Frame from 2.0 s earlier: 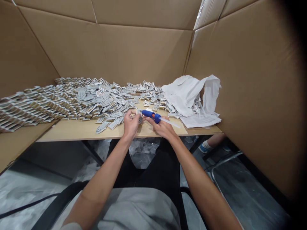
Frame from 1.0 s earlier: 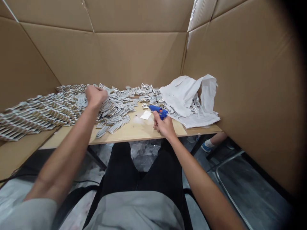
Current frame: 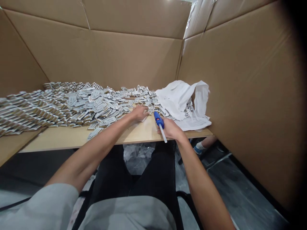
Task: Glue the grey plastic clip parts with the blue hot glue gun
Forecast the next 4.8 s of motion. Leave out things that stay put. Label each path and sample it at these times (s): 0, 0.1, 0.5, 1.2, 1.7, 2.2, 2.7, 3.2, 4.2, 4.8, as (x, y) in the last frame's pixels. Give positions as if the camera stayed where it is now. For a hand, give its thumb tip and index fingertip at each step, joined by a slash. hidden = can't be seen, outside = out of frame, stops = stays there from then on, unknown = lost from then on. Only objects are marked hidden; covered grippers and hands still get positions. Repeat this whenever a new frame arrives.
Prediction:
blue hot glue gun: (159, 119) (158, 120) (164, 113) (171, 111) (163, 114) (163, 114) (158, 114) (157, 117) (156, 118) (153, 119)
grey plastic clip part: hidden (149, 111) (150, 109) (149, 109) (149, 118) (149, 118) (144, 117) (142, 118) stops
left hand: (151, 111)/(148, 110) (152, 113)/(148, 112) (148, 112)/(148, 109) (150, 112)/(147, 108) (156, 122)/(153, 117) (156, 124)/(152, 117) (152, 120)/(147, 117) (151, 119)/(145, 117) stops
right hand: (160, 131)/(158, 127) (160, 131)/(159, 127) (163, 123)/(162, 120) (162, 117)/(163, 118) (153, 121)/(157, 122) (154, 121)/(157, 121) (151, 116)/(154, 120) (152, 117)/(155, 128) (150, 118)/(154, 129) (147, 120)/(149, 127)

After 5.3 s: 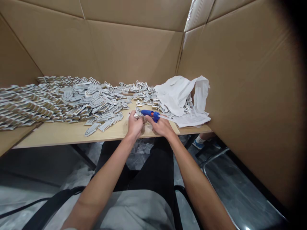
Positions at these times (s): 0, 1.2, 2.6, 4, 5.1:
blue hot glue gun: (152, 114) (154, 114) (153, 115) (161, 111) (161, 108)
grey plastic clip part: (138, 114) (138, 118) (137, 120) (120, 112) (93, 81)
left hand: (147, 114)/(141, 112) (138, 116)/(136, 116) (138, 117)/(137, 118) (124, 112)/(123, 113) (95, 83)/(92, 82)
right hand: (146, 116)/(146, 120) (149, 114)/(151, 125) (148, 116)/(152, 127) (152, 114)/(156, 116) (159, 115)/(155, 112)

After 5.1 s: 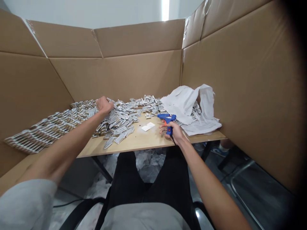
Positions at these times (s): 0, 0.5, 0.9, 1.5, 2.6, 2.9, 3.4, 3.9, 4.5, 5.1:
blue hot glue gun: (168, 119) (169, 118) (179, 115) (167, 123) (170, 114) (168, 115) (164, 117) (159, 119) (159, 124) (158, 124)
grey plastic clip part: hidden hidden hidden (146, 118) (154, 129) (155, 130) (155, 130) (153, 132) (146, 126) (146, 126)
left hand: (112, 103)/(109, 103) (139, 114)/(140, 115) (152, 120)/(151, 119) (149, 121)/(145, 118) (158, 130)/(156, 131) (158, 130)/(156, 131) (159, 135)/(160, 130) (159, 133)/(157, 132) (151, 127)/(147, 126) (151, 127)/(145, 127)
right hand: (166, 125)/(163, 122) (167, 129)/(165, 122) (170, 122)/(172, 119) (166, 134)/(170, 130) (160, 122)/(166, 123) (160, 123)/(167, 123) (157, 126)/(163, 125) (157, 127)/(161, 126) (157, 125)/(158, 133) (153, 127)/(157, 133)

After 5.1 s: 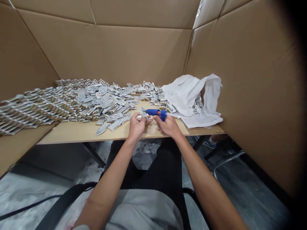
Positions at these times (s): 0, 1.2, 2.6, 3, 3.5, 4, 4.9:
blue hot glue gun: (158, 113) (154, 116) (168, 109) (168, 109) (171, 109) (167, 110) (167, 110)
grey plastic clip part: (143, 114) (142, 114) (154, 119) stops
left hand: (150, 115)/(143, 115) (148, 114)/(144, 114) (159, 121)/(156, 120) stops
right hand: (153, 116)/(156, 123) (151, 120)/(154, 121) (154, 115)/(159, 115) (155, 114)/(159, 115) (159, 112)/(161, 116) (155, 115)/(160, 115) (154, 116)/(160, 115)

